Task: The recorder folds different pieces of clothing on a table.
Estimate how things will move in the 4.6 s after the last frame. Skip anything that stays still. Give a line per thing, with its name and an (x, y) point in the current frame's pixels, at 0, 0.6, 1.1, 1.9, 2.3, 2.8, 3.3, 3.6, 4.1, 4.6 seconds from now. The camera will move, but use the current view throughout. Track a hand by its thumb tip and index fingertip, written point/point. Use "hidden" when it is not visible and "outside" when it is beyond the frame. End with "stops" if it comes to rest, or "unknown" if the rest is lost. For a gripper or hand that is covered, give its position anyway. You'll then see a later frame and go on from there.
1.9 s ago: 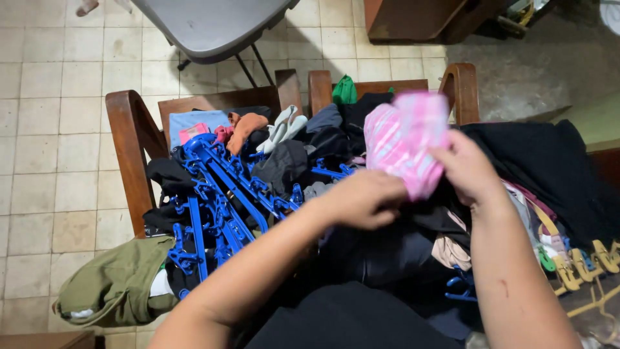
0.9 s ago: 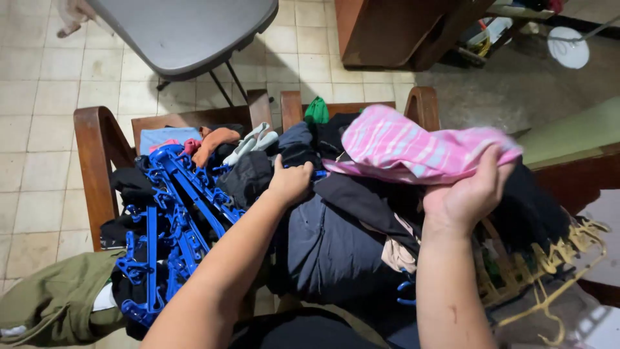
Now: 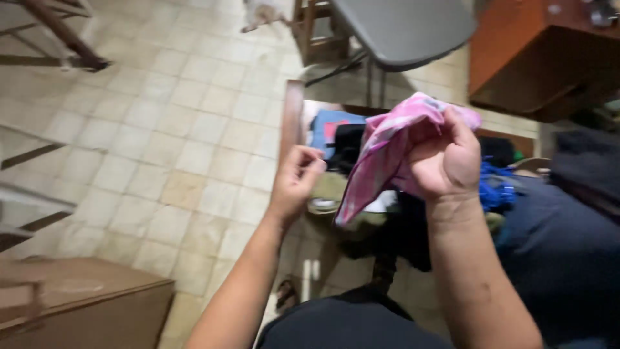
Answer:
pink plaid handkerchief: (392, 150) (262, 103) (217, 48) (225, 2) outside outside outside outside outside outside
left hand: (326, 167)/(323, 163) (212, 80)/(222, 78) (186, 11)/(193, 10) outside outside outside outside outside outside outside
right hand: (450, 110)/(433, 102) (295, 42)/(302, 31) (245, 28)/(248, 22) outside outside outside outside outside outside outside

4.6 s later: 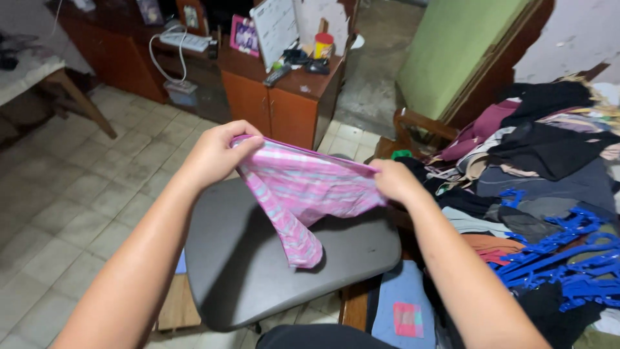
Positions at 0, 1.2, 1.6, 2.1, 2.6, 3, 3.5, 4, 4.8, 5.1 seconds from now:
pink plaid handkerchief: (305, 189) (270, 111) (275, 174) (284, 233) (290, 268) (289, 243) (288, 238) (287, 236) (290, 238) (291, 241)
left hand: (259, 142)/(258, 142) (152, 102)/(157, 90) (199, 236)/(206, 226) (225, 313)/(228, 307) (221, 347)/(223, 343) (221, 245)/(222, 248) (219, 219)/(218, 223) (222, 215)/(220, 220) (228, 224)/(219, 214) (228, 228)/(225, 219)
right hand: (376, 175)/(368, 171) (397, 81)/(374, 62) (360, 197)/(346, 187) (374, 283)/(364, 276) (393, 313)/(391, 311) (358, 219)/(357, 220) (340, 202)/(343, 203) (340, 199)/(345, 201) (337, 203)/(338, 200) (339, 207)/(339, 203)

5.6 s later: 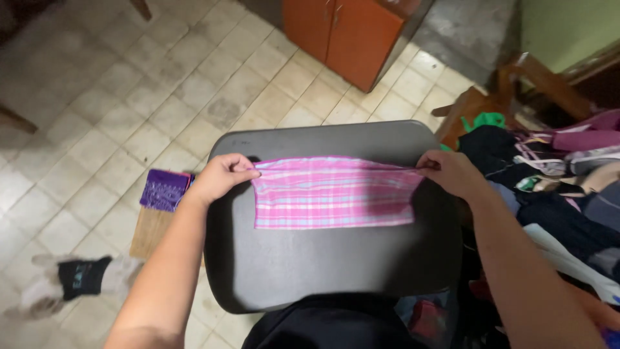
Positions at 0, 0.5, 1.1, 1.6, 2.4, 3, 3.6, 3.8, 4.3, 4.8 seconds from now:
pink plaid handkerchief: (334, 192) (365, 181) (385, 221) (419, 149) (358, 169) (332, 213) (335, 244) (335, 234) (335, 198) (335, 218)
left hand: (258, 173)/(252, 173) (269, 172)/(250, 170) (256, 182)/(249, 179) (251, 126)/(268, 117) (236, 153)/(234, 146) (246, 251)/(250, 247) (223, 221)/(223, 223) (231, 203)/(231, 205) (230, 230)/(236, 222) (244, 260)/(252, 248)
right hand: (419, 172)/(422, 167) (495, 177)/(489, 173) (564, 229)/(553, 224) (606, 172)/(598, 166) (492, 179)/(491, 172) (417, 263)/(408, 252) (447, 245)/(441, 243) (446, 224)/(440, 220) (433, 244)/(426, 232) (420, 274)/(408, 257)

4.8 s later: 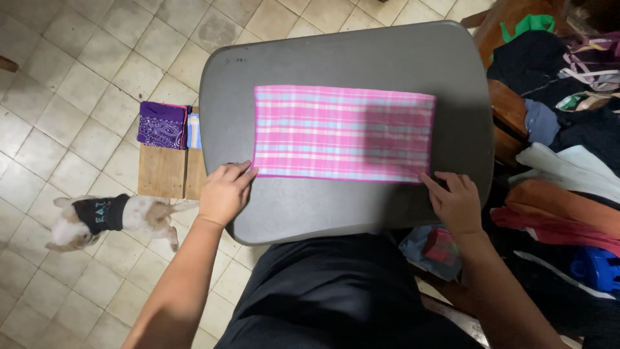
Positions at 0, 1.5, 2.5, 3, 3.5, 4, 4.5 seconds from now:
left hand: (248, 183)/(255, 171) (383, 219)/(411, 188) (375, 132)/(370, 93) (299, 91)/(278, 51) (299, 107)/(265, 77) (340, 116)/(321, 82) (298, 116)/(264, 84)
right hand: (433, 190)/(422, 174) (385, 121)/(412, 90) (376, 134)/(397, 101) (379, 135)/(399, 99) (381, 132)/(400, 98) (343, 125)/(357, 89) (388, 112)/(419, 84)

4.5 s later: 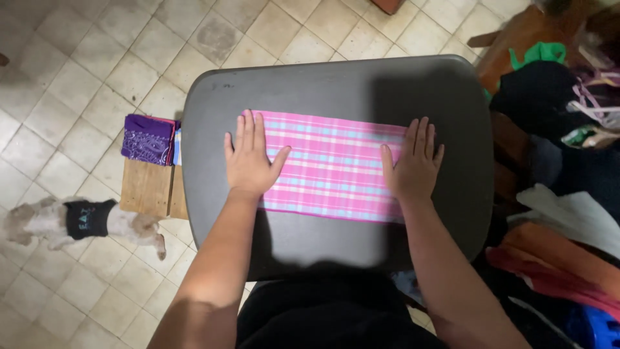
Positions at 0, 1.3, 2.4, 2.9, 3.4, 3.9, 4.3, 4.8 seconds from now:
pink plaid handkerchief: (334, 167) (333, 177) (316, 192) (320, 181) (320, 181) (323, 183) (318, 182) (318, 177)
left hand: (289, 148)/(256, 113) (304, 287)/(331, 255) (278, 163)/(278, 163) (280, 139)/(274, 140) (280, 138)/(274, 139) (288, 143)/(273, 131) (357, 176)/(366, 146) (360, 175)/(366, 141)
right hand: (383, 147)/(416, 121) (389, 257)/(378, 253) (361, 163)/(362, 162) (368, 145)/(370, 148) (368, 143)/(372, 147) (368, 144)/(374, 146) (370, 146)/(373, 147) (361, 224)/(356, 226)

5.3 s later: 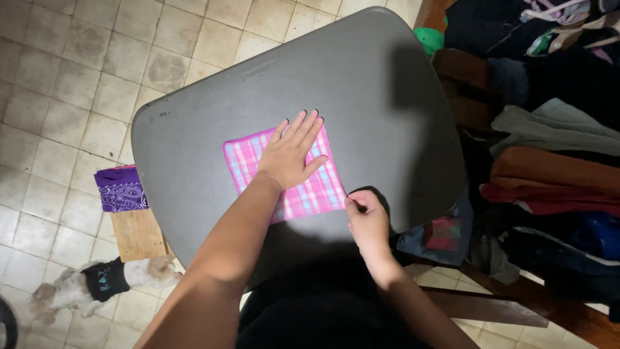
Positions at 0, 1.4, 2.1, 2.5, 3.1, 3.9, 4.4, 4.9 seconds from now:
left hand: (326, 158)/(318, 118) (232, 150)/(230, 146) (281, 176)/(255, 146) (279, 181)/(257, 142) (298, 188)/(287, 162) (276, 172)/(262, 141) (294, 172)/(261, 137) (286, 176)/(254, 129)
right hand: (348, 200)/(351, 200) (285, 167)/(306, 126) (285, 167)/(304, 128) (272, 185)/(279, 152) (294, 183)/(299, 149) (263, 174)/(265, 142) (303, 150)/(324, 115) (326, 126)/(328, 118)

